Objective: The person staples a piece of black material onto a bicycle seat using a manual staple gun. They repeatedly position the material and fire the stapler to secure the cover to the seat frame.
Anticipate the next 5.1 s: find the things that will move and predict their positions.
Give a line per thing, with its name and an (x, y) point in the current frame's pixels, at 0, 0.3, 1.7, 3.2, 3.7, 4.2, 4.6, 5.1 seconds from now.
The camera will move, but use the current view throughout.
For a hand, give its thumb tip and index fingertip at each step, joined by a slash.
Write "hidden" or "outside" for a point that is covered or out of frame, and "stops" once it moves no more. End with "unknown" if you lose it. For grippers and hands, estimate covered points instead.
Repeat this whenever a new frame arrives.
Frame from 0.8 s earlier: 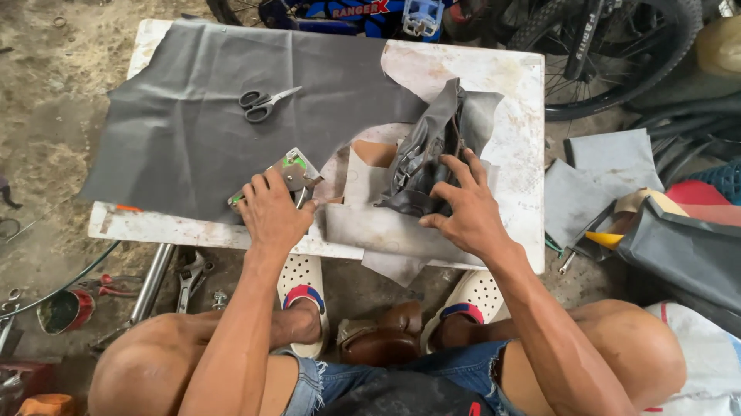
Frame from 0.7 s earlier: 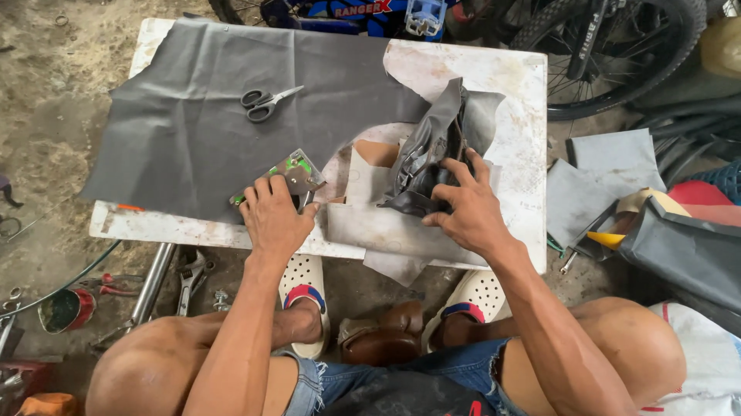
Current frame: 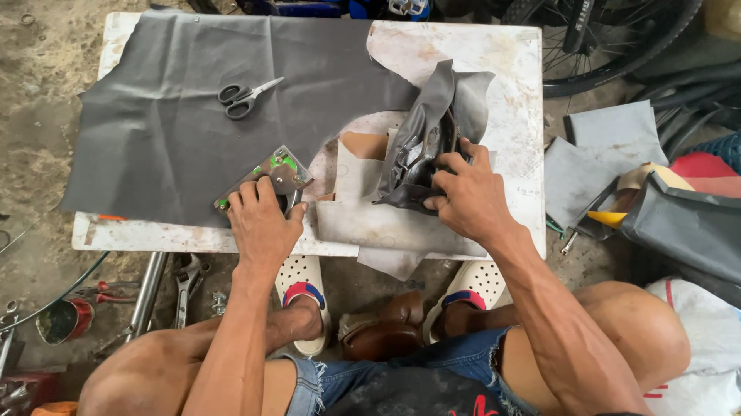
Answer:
metal staple gun with green markings: (273, 180) (274, 182) (398, 238) (400, 232) (403, 232) stops
bicycle seat with black cover: (425, 144) (426, 147) (438, 137) (450, 138) (441, 146) (452, 141) (462, 138) (463, 143)
left hand: (303, 208)/(269, 183) (299, 212)/(268, 185) (392, 265)/(374, 252) (410, 251)/(388, 237) (401, 251)/(389, 236) (404, 244)/(387, 234) (403, 241)/(386, 234) (423, 247)/(392, 240)
right hand: (431, 206)/(437, 190) (433, 203)/(438, 189) (438, 189)/(440, 186) (438, 191)/(442, 180) (465, 141)/(496, 138) (449, 155)/(444, 153) (451, 163)/(442, 160) (447, 167)/(442, 165)

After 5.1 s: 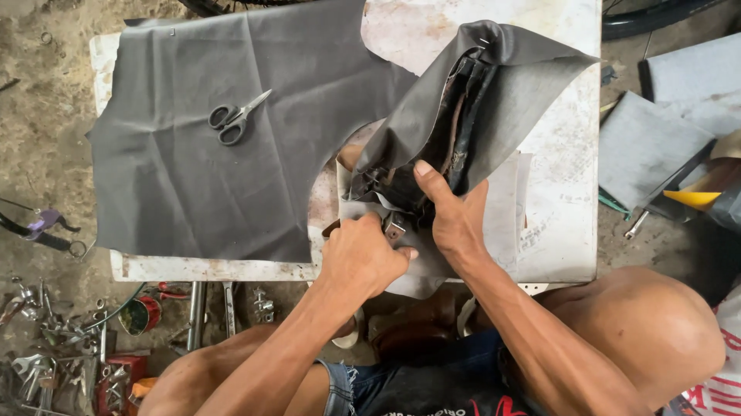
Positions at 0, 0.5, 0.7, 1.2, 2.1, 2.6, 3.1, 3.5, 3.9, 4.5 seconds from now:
metal staple gun with green markings: (393, 232) (389, 230) (384, 233) (362, 277) (383, 265) (387, 259) (396, 255) (396, 255) (398, 240) (274, 213)
bicycle seat with black cover: (446, 129) (438, 127) (442, 134) (438, 141) (435, 144) (442, 147) (445, 144) (448, 154) (446, 143) (442, 173)
left hand: (411, 253)/(380, 244) (409, 247)/(376, 232) (405, 251)/(371, 233) (371, 306)/(358, 284) (384, 287)/(364, 279) (399, 276)/(371, 273) (418, 271)/(384, 256) (414, 267)/(385, 254) (408, 257)/(384, 245) (296, 247)/(252, 211)
right hand: (422, 165)/(426, 158) (423, 168)/(424, 166) (426, 171)/(425, 164) (436, 161)/(432, 145) (433, 172)/(433, 157) (432, 183)/(427, 173) (436, 190)/(440, 181) (430, 200)/(438, 168) (431, 183)/(437, 164) (452, 178)/(436, 156)

